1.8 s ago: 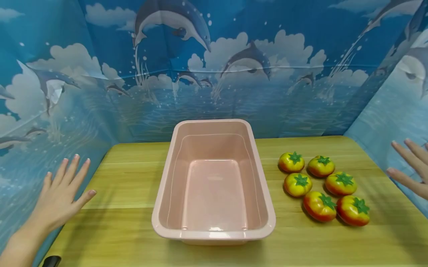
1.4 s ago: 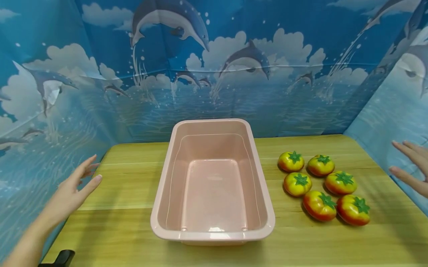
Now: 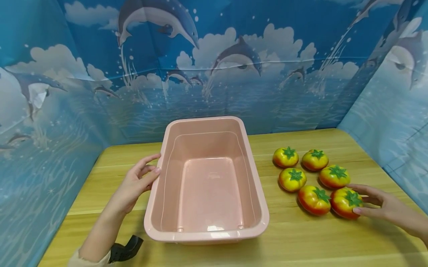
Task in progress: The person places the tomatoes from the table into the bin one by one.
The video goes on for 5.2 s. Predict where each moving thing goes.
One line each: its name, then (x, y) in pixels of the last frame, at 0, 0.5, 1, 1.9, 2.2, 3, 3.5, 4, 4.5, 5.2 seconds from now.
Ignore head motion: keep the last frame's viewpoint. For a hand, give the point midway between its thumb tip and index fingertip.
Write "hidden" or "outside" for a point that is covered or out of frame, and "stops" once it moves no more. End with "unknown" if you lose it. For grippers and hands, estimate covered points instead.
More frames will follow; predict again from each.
red and yellow tomato: (346, 203) (346, 203) (346, 195) (312, 154) (299, 144) (258, 129) (244, 125) (233, 125) (232, 126) (190, 169)
right hand: (356, 196) (355, 196) (355, 186) (324, 146) (311, 138) (268, 122) (253, 118) (242, 118) (240, 119) (252, 117)

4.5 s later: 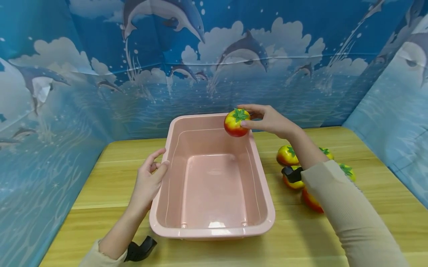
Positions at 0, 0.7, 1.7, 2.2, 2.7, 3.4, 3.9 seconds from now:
red and yellow tomato: (237, 123) (207, 168) stops
right hand: (245, 116) (258, 114) (340, 133) (352, 152) (353, 163) (350, 169) (347, 168)

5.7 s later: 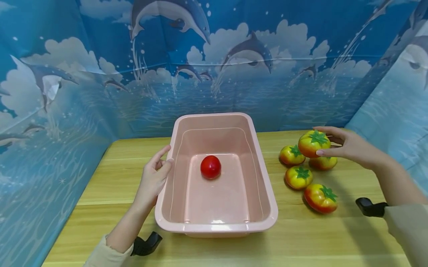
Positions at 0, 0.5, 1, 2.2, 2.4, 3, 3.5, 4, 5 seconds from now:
red and yellow tomato: (314, 144) (285, 128) (260, 125) (229, 155) stops
right hand: (323, 139) (292, 124) (267, 121) (268, 123) (285, 125) (328, 139) (338, 149) (335, 157) (333, 155)

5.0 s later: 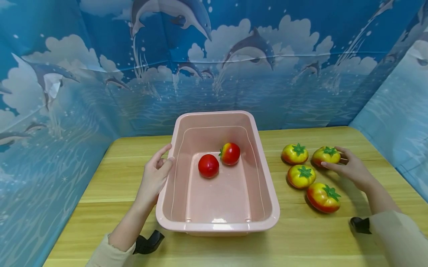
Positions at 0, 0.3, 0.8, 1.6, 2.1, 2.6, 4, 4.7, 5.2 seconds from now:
red and yellow tomato: (326, 157) (329, 152) (326, 144) (303, 136) (288, 134) (273, 134) (249, 132) (207, 190) (207, 190)
right hand: (336, 154) (339, 150) (336, 141) (313, 132) (298, 130) (283, 129) (261, 130) (300, 134) (329, 154)

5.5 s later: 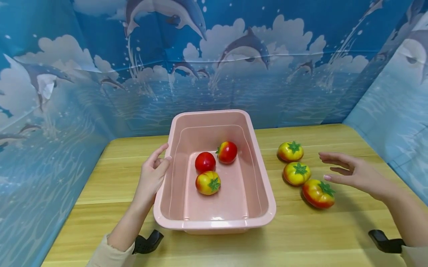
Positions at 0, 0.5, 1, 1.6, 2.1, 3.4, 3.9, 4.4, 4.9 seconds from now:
red and yellow tomato: (318, 194) (318, 194) (318, 195) (319, 194) (318, 175) (256, 145) (243, 149) (218, 176) (218, 176)
right hand: (329, 165) (330, 185) (327, 188) (328, 188) (328, 169) (266, 140) (252, 143) (270, 142) (307, 152)

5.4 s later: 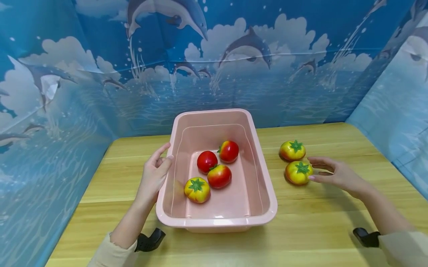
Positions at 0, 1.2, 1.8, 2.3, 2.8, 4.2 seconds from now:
red and yellow tomato: (299, 173) (298, 173) (296, 168) (295, 152) (286, 136) (249, 138)
right hand: (316, 167) (306, 169) (305, 165) (304, 148) (297, 131) (258, 134)

